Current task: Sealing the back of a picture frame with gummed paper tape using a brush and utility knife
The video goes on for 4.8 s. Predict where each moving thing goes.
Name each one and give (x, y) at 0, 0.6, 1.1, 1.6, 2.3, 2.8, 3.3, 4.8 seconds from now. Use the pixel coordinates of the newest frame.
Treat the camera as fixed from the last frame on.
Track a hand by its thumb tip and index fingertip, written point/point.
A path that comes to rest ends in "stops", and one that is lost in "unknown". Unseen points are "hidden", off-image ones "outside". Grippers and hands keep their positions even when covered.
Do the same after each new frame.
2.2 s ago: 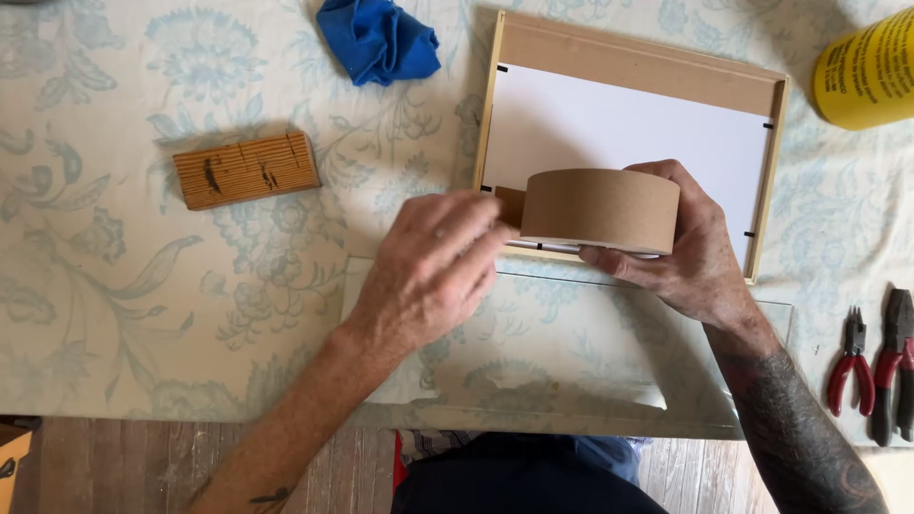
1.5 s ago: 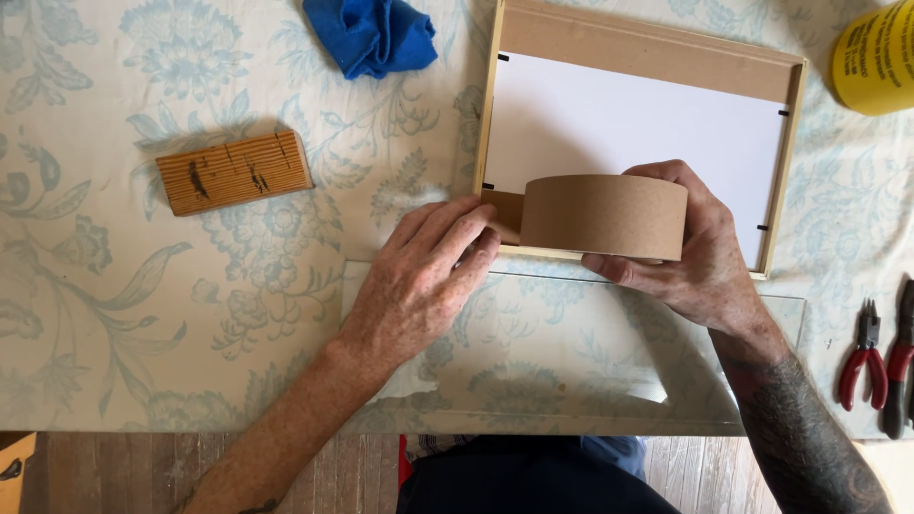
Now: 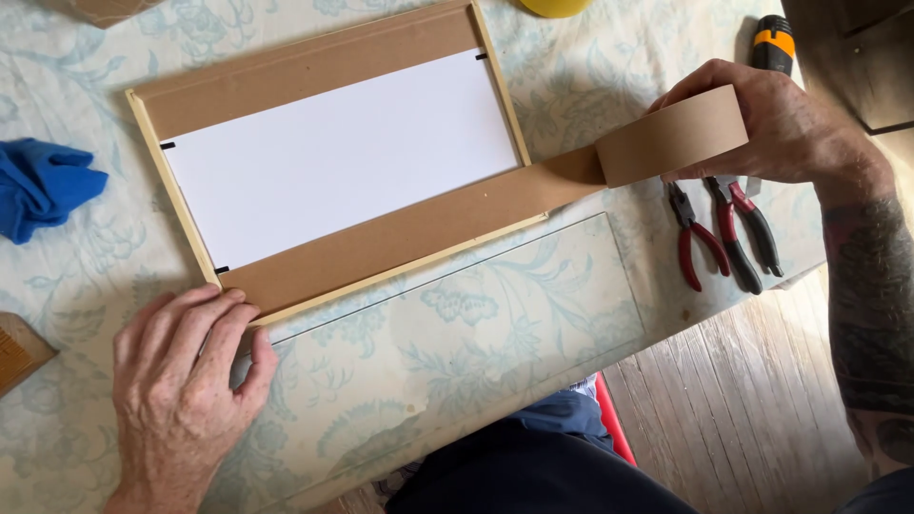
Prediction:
roll of brown paper tape: (671, 136) (688, 128) (688, 128) (688, 128) (688, 128) (649, 142) (712, 122) (708, 92)
strip of brown paper tape: (388, 241) (367, 247) (367, 248) (366, 248) (362, 249) (387, 233) (356, 228) (685, 323)
left hand: (251, 319)/(250, 309) (241, 322)/(236, 312) (246, 323)/(237, 313) (244, 306)/(234, 313) (240, 305)/(232, 313) (274, 289)/(255, 279) (525, 190)/(521, 163) (743, 197)/(727, 166)
right hand: (679, 180)/(667, 109) (521, 196)/(530, 185) (509, 176)/(517, 173) (517, 169)/(524, 172) (516, 206)/(523, 191) (611, 174)/(626, 107) (692, 150)/(763, 63) (747, 190)/(733, 163)

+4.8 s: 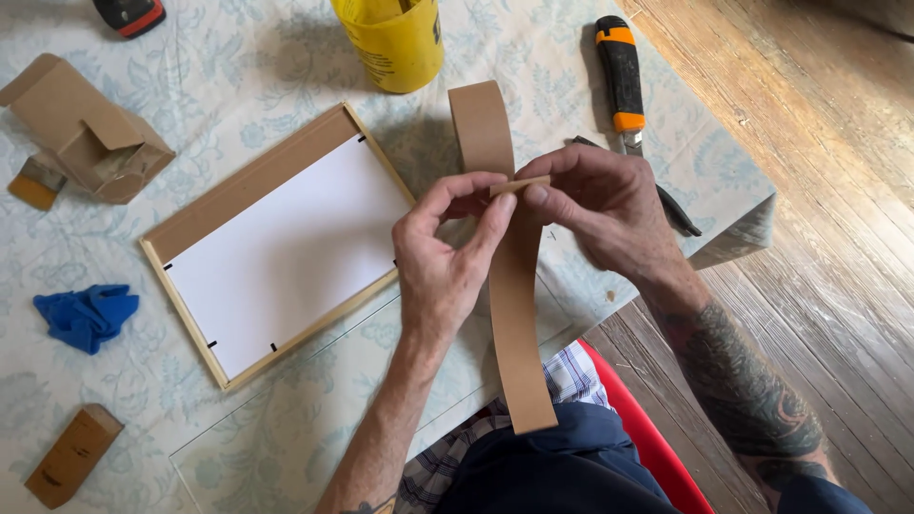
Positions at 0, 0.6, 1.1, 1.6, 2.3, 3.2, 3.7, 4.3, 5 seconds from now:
strip of brown paper tape: (513, 307) (501, 276) (515, 297) (515, 305) (524, 315) (512, 311) (520, 300) (518, 301) (527, 318)
black and orange utility knife: (621, 86) (621, 86) (621, 86) (621, 86) (621, 86) (713, 75) (689, 170) (687, 170) (665, 149)
left hand: (516, 199)/(504, 179) (473, 169)/(467, 159) (503, 190)/(500, 185) (485, 202)/(488, 200) (435, 205)/(441, 204) (480, 220)/(474, 203) (478, 203)/(472, 198) (484, 202)/(479, 194) (537, 232)/(523, 201)
right hand: (517, 193)/(513, 174) (499, 199)/(507, 155) (513, 183)/(515, 172) (584, 169)/(575, 162) (553, 209)/(556, 210) (692, 47)/(703, 34) (648, 190)/(654, 153) (646, 190)/(652, 154) (633, 161)/(626, 132)

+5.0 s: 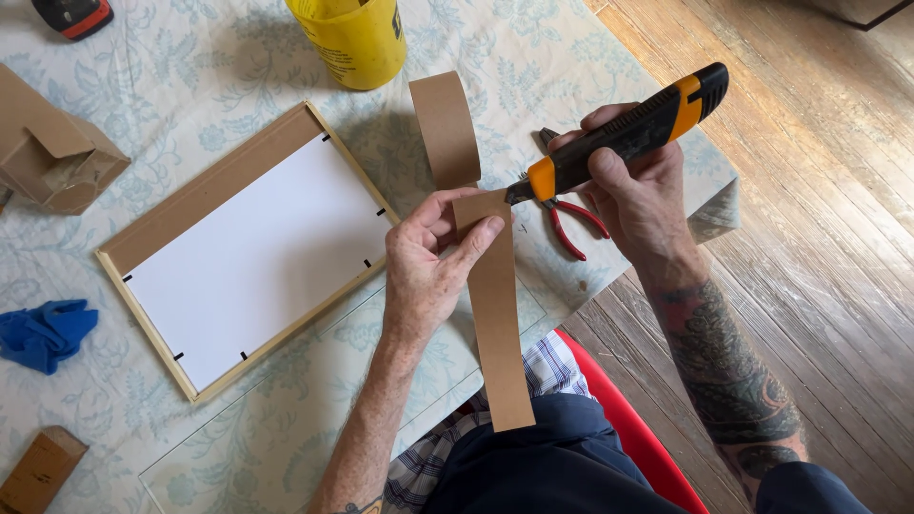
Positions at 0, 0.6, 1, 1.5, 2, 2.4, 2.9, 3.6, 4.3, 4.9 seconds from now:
roll of brown paper tape: (444, 128) (444, 128) (444, 128) (444, 128) (444, 128) (444, 128) (444, 128) (459, 115) (453, 126) (453, 126)
strip of brown paper tape: (496, 311) (478, 324) (469, 327) (462, 334) (481, 310) (444, 196) (451, 186) (367, 372) stops
black and orange utility knife: (623, 137) (632, 131) (630, 133) (621, 134) (661, 57) (579, 53) (592, 77) stops
yellow plastic cup: (353, 39) (353, 39) (353, 39) (353, 39) (353, 39) (353, 39) (353, 39) (353, 39) (353, 39) (342, 7)
left hand: (501, 225)/(487, 194) (501, 236)/(491, 205) (506, 240)/(495, 216) (512, 247)/(494, 220) (481, 222)/(473, 207) (417, 81)/(406, 98) (410, 68)/(392, 101) (304, 457)/(286, 430) (347, 164)/(210, 76) (404, 59)/outside
right hand: (592, 150)/(585, 121) (606, 154)/(595, 121) (606, 157)/(595, 120) (593, 160)/(583, 125) outside/(657, 7) (564, 66)/(583, 50) (473, 105)/(425, 51) (470, 111)/(473, 61) outside outside

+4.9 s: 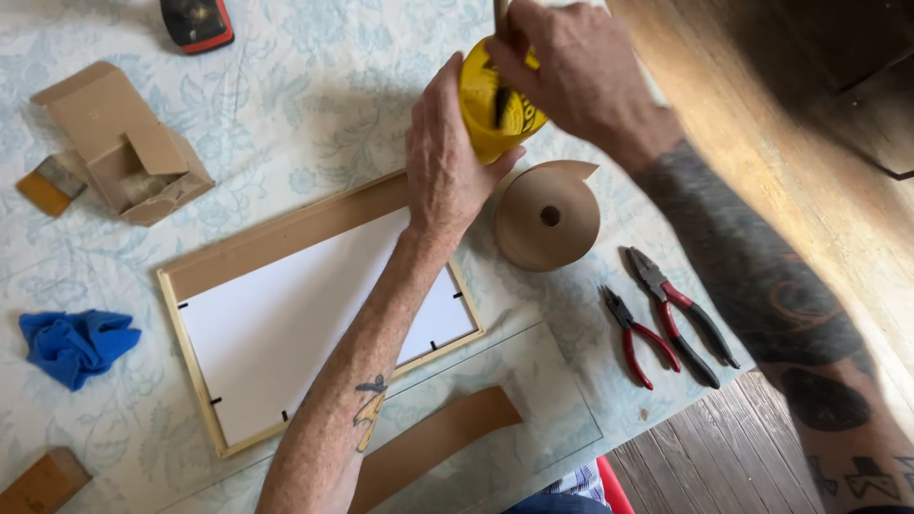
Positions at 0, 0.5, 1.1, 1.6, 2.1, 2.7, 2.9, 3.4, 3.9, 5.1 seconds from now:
strip of brown paper tape: (421, 448) (421, 448) (421, 448) (413, 458) (405, 470) (400, 471) (403, 471) (398, 477) (404, 467) hidden
foam brush with wooden handle: (503, 79) (519, 96) (575, 319) outside outside (456, 497) (526, 454) (385, 513) (529, 448) outside
yellow plastic cup: (496, 103) (498, 112) (470, 217) stops
left hand: (527, 152)/(457, 59) (531, 148)/(457, 60) (309, 437)/(299, 432) outside outside outside outside outside outside (493, 508)/outside
right hand: (493, 43)/(514, 45) (494, 50)/(515, 44) (617, 281)/(602, 271) outside/(382, 496) outside (460, 497)/(466, 482) (541, 459)/(543, 445) outside/(404, 494) (543, 450)/(544, 436) outside

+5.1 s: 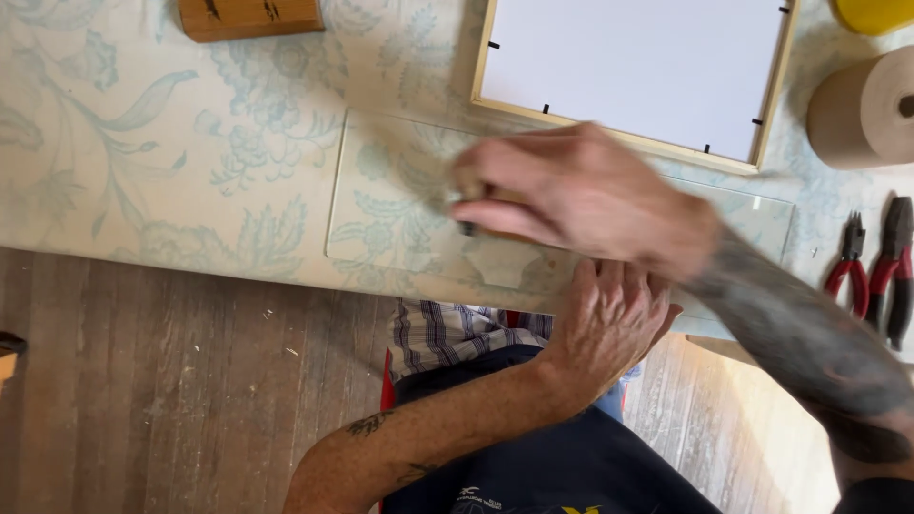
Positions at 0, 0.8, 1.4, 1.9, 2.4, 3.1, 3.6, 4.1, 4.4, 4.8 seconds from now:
strip of brown paper tape: hidden (597, 242) (641, 228) (674, 235) (673, 240) (640, 137) (612, 124) stops
left hand: (677, 301)/(648, 291) (633, 293)/(653, 252) (658, 260)/(675, 229) (671, 248)/(677, 233) (574, 249)/(573, 194) (508, 116)/(509, 51) (486, 96)/(489, 42) (476, 96)/(477, 41) stops

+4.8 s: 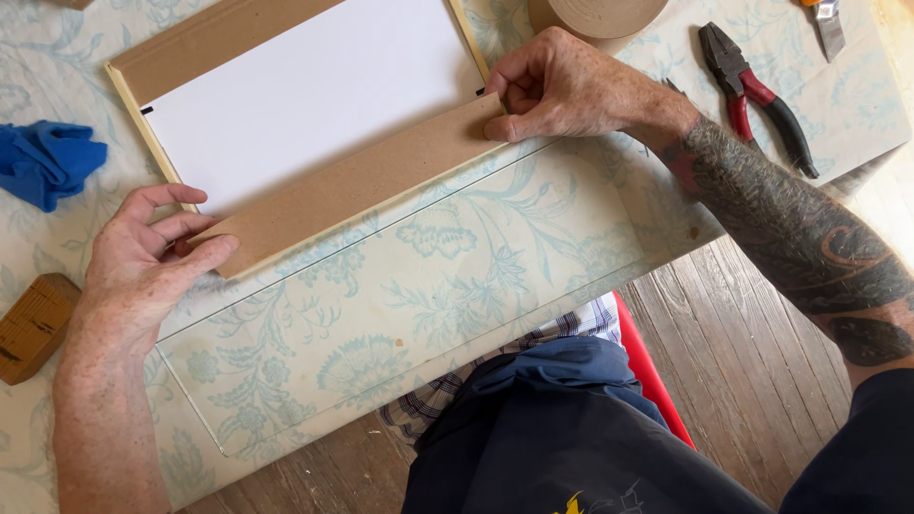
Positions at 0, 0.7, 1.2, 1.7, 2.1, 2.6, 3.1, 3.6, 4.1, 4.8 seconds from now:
right hand: (485, 132)/(511, 129) (490, 141)/(517, 120) (516, 138)/(505, 78) (504, 126)/(522, 98) (499, 141)/(509, 142) (496, 148)/(512, 146) (504, 147)/(524, 148) (529, 141)/(551, 153) (531, 125)/(558, 134) (528, 109)/(554, 76)

